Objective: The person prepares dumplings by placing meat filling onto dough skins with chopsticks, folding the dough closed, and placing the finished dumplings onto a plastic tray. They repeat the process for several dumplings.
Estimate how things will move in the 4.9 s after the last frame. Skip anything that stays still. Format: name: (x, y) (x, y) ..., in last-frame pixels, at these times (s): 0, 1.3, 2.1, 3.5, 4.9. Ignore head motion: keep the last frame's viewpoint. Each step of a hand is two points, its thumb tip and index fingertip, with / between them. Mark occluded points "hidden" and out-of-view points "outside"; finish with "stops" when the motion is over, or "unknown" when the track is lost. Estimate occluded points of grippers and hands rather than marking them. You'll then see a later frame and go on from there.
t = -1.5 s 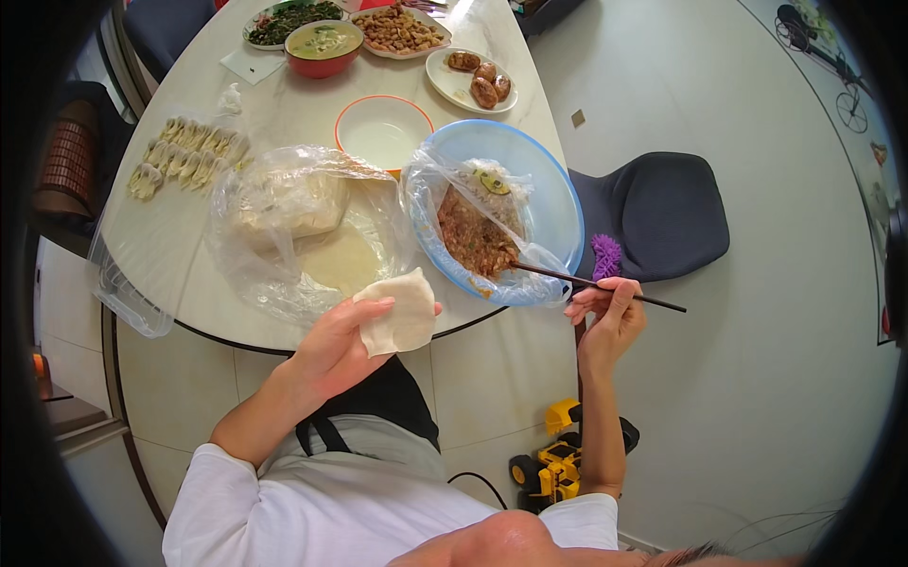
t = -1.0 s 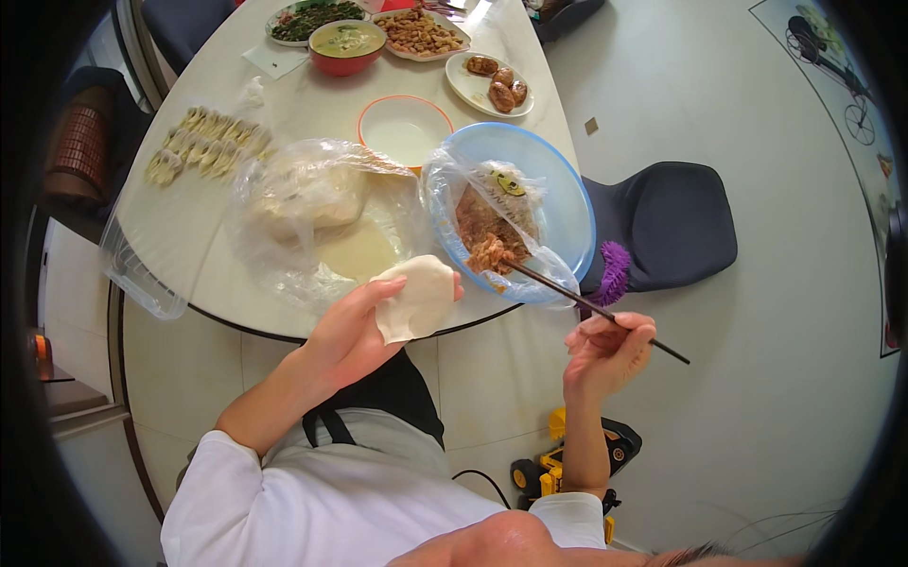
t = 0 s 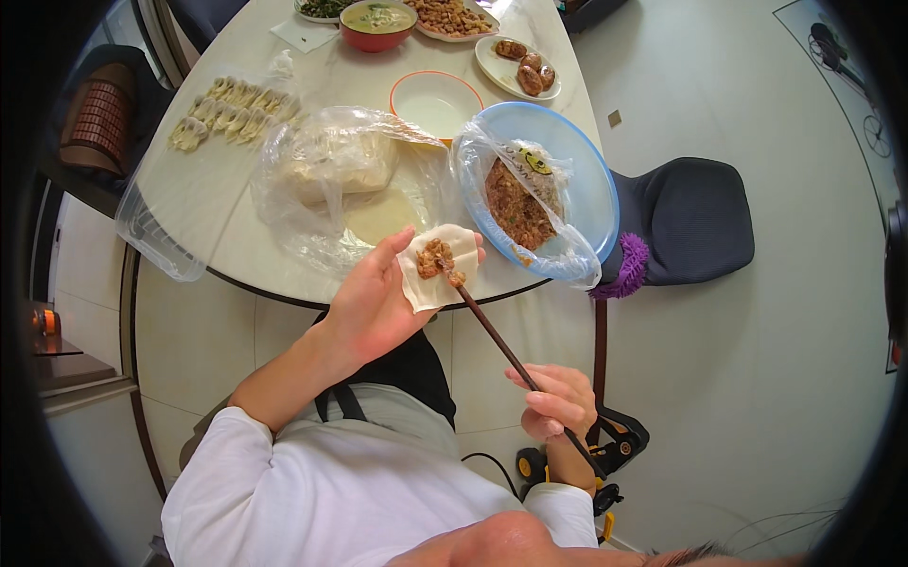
dark wooden chopstick: (525, 376) (502, 384) (486, 387) (593, 229) (593, 229)
dumpling dough skin: (438, 266) (441, 267) (436, 255) (402, 239) (378, 199)
left hand: (409, 226)/(467, 236) (410, 236)/(459, 233) (403, 229)/(447, 217) (373, 213)/(422, 201) (337, 173)/(388, 155)
right hand: (551, 429)/(536, 391) (504, 428)/(507, 398) (482, 441)/(487, 404) (554, 277)/(566, 257) (463, 112)/(437, 103)

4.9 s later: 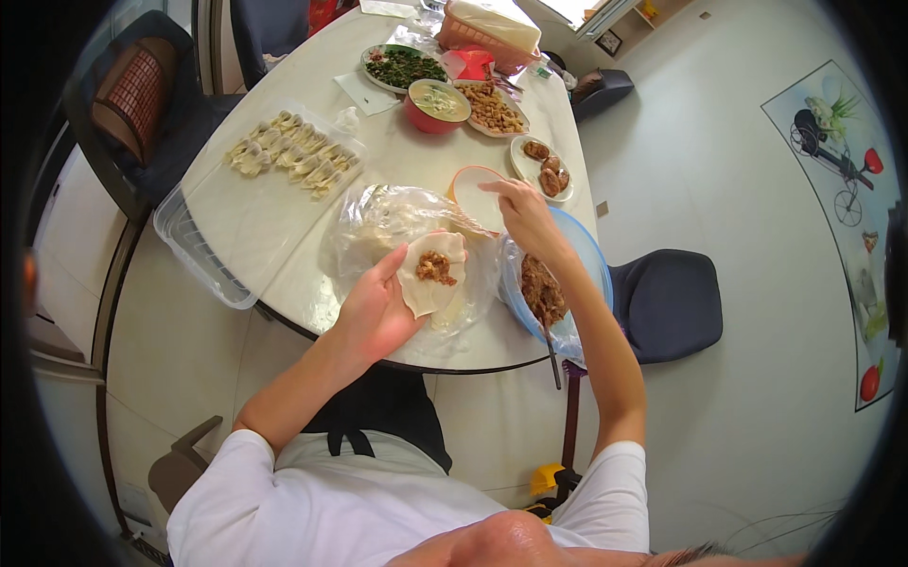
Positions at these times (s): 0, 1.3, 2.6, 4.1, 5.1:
dumpling dough skin: (433, 272) (433, 275) (440, 286) (437, 301) (448, 314)
left hand: (402, 243)/(444, 236) (402, 242)/(445, 234) (403, 249)/(452, 234) (421, 293)/(447, 296) (427, 303)/(437, 291)
right hand: (500, 207)/(478, 193) (488, 270)/(458, 256) (478, 362)/(456, 333) (442, 320)/(451, 297) (459, 323)/(464, 298)

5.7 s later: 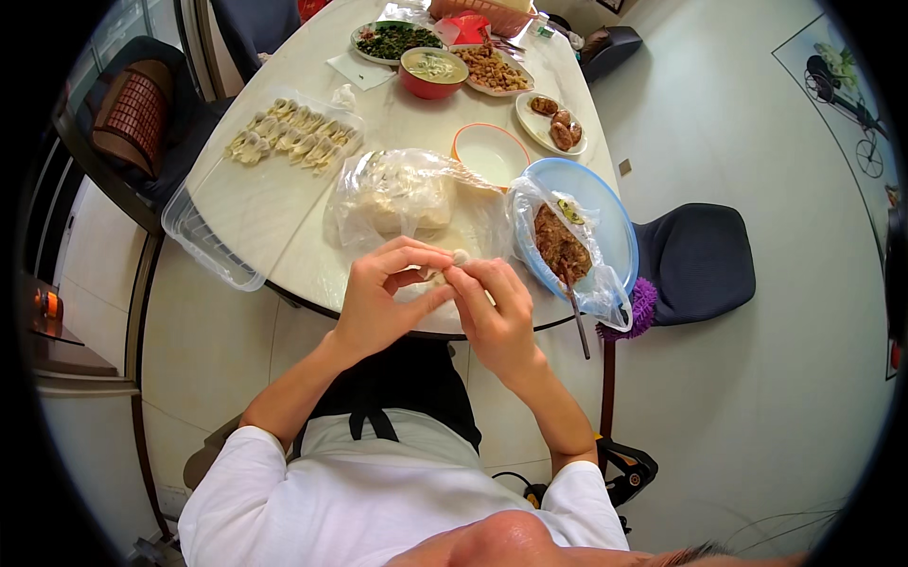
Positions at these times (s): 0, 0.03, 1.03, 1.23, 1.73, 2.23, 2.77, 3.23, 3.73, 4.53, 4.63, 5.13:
dumpling dough skin: (448, 266) (449, 267) (262, 136) (258, 147) (268, 159) (266, 162) stops
left hand: (446, 287)/(450, 263) (444, 283)/(448, 262) (261, 142)/(261, 133) (267, 148)/(266, 143) (260, 178)/(264, 177) (281, 178)/(292, 169) (405, 300)/(425, 285) (410, 303)/(422, 296) (408, 303)/(422, 296) (398, 280)/(400, 276) (396, 278)/(398, 275) (398, 286)/(410, 279)
right hand: (458, 285)/(454, 267) (456, 285)/(452, 268) (470, 293)/(478, 268) (475, 295)/(482, 271) (474, 295)/(476, 272) (457, 268)/(455, 257) (448, 276)/(454, 273) (453, 271)/(458, 268) (454, 260)/(458, 258) (444, 268)/(445, 259) (444, 273)/(443, 265) (449, 265)/(450, 259)

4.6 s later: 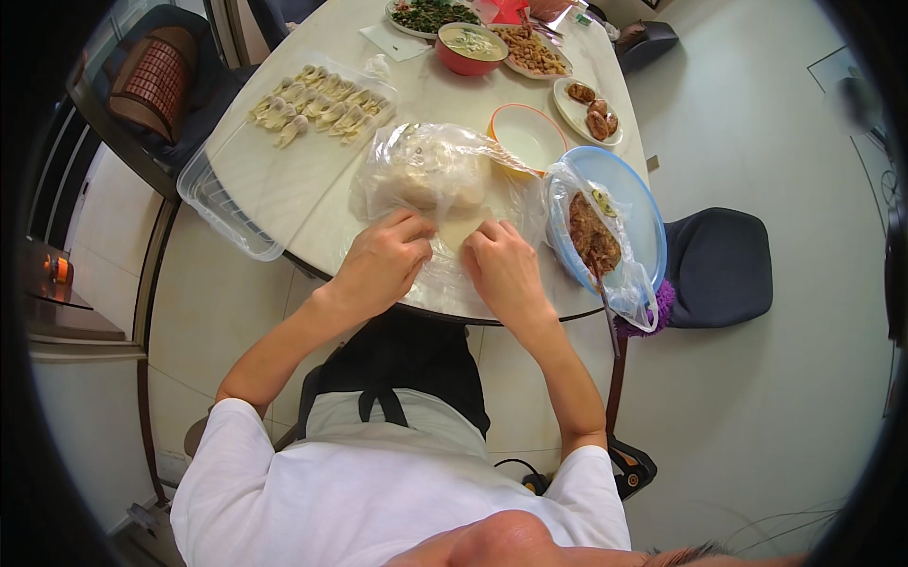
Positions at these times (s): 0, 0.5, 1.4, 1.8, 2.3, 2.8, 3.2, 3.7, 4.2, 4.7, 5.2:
dumpling dough skin: (457, 231) (458, 229) (486, 230) (496, 227) (507, 218) (503, 208) (480, 220) (485, 235) (494, 232) (516, 228) (482, 232)
left hand: (423, 256)/(425, 253) (424, 264)/(438, 258) (428, 266)/(446, 258) (450, 293)/(473, 291) (461, 255)/(490, 237) (494, 246)/(520, 226) (458, 192)/(499, 194) (465, 220)/(484, 217) (482, 253)/(488, 217) (467, 245)/(482, 229) (430, 190)/(495, 198)
right hand: (472, 255)/(472, 246) (478, 246)/(480, 240) (510, 218)/(508, 213) (531, 203)/(526, 195) (541, 192)/(536, 186) (527, 191)/(526, 182) (512, 229)/(525, 206) (506, 223)/(505, 216) (524, 209)/(513, 198) (538, 201)/(525, 194) (504, 200)/(499, 194)

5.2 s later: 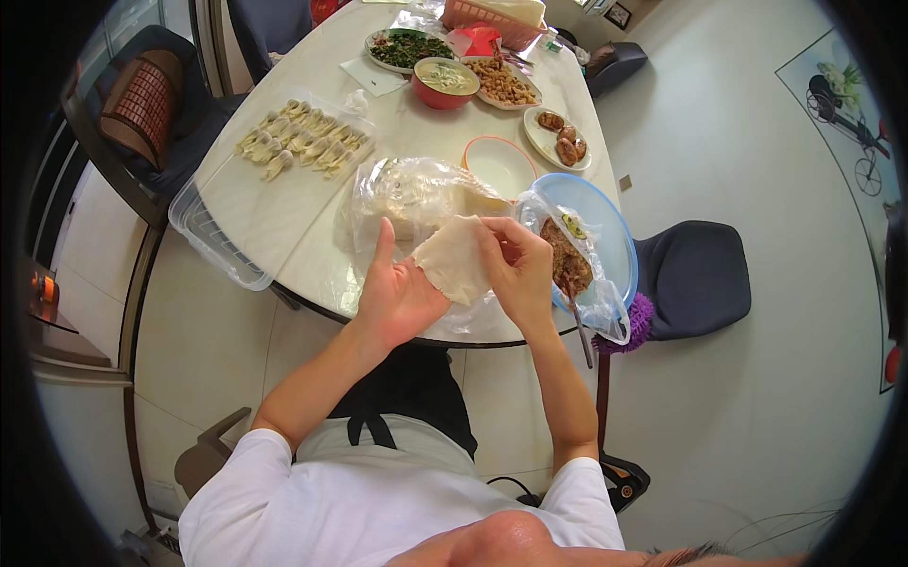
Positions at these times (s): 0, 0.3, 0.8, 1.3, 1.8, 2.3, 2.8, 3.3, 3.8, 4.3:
dark wooden chopstick: (579, 325) (579, 325) (579, 325) (584, 327) (644, 312) (653, 305) (642, 302) (633, 309) (641, 313) (591, 350)
dumpling dough skin: (455, 259) (459, 259) (439, 248) (463, 254) (469, 264) (475, 268) (478, 268) (477, 270) (481, 280) (499, 297)
left hand: (406, 222)/(467, 227) (429, 240)/(464, 229) (441, 270)/(446, 232) (464, 273)/(469, 234) (468, 273)/(477, 239) (474, 271)/(485, 242) (478, 270)/(487, 243) (478, 273)/(484, 247) (478, 282)/(486, 260) (470, 265)/(507, 266)
right hand: (475, 229)/(471, 223) (481, 238)/(478, 224) (506, 324)/(508, 311) (563, 325)/(574, 317) (657, 316)/(633, 318) (671, 313)/(646, 317) (666, 307)/(640, 314) (658, 325)/(631, 322) (673, 339)/(647, 328) (616, 391)/(591, 373)

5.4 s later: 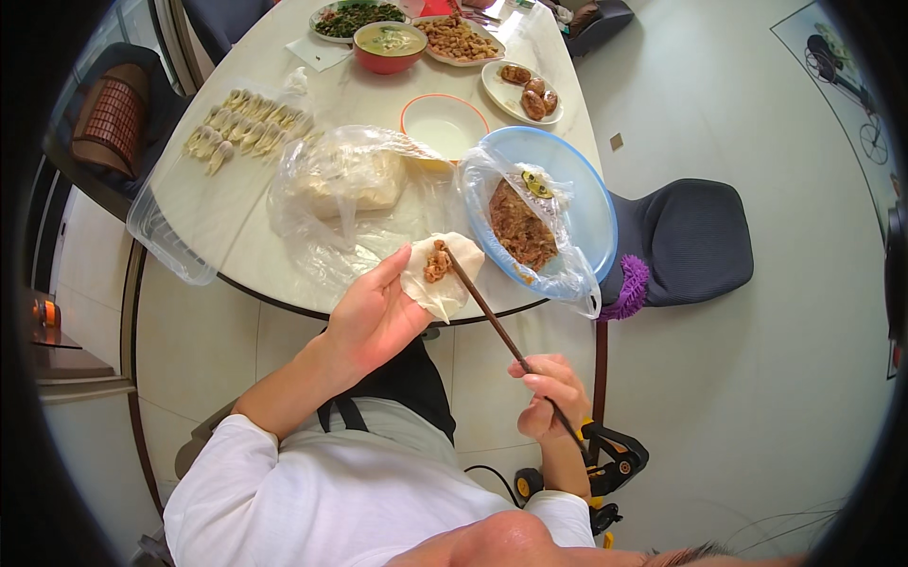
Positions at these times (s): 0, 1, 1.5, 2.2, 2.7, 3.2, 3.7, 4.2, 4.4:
dark wooden chopstick: (516, 353) (490, 376) (504, 376) (526, 359) (526, 357) (542, 346) (558, 298) (548, 303) (548, 303)
dumpling dough skin: (441, 274) (433, 269) (434, 269) (430, 269) (430, 271) (428, 270) (419, 258) (403, 240) (395, 237)
left hand: (406, 244)/(451, 239) (397, 240)/(445, 234) (398, 239)/(446, 232) (396, 242)/(444, 232) (396, 243)/(447, 236) (396, 241)/(443, 234) (383, 233)/(428, 223) (376, 218)/(411, 204) (369, 216)/(403, 203)
right hand: (542, 394)/(535, 376) (499, 429)/(497, 411) (528, 407)/(513, 405) (568, 399)/(547, 388) (565, 390)/(549, 384) (599, 376)/(568, 365) (556, 305)/(553, 299) (602, 272)/(592, 243) (544, 189)/(520, 162)

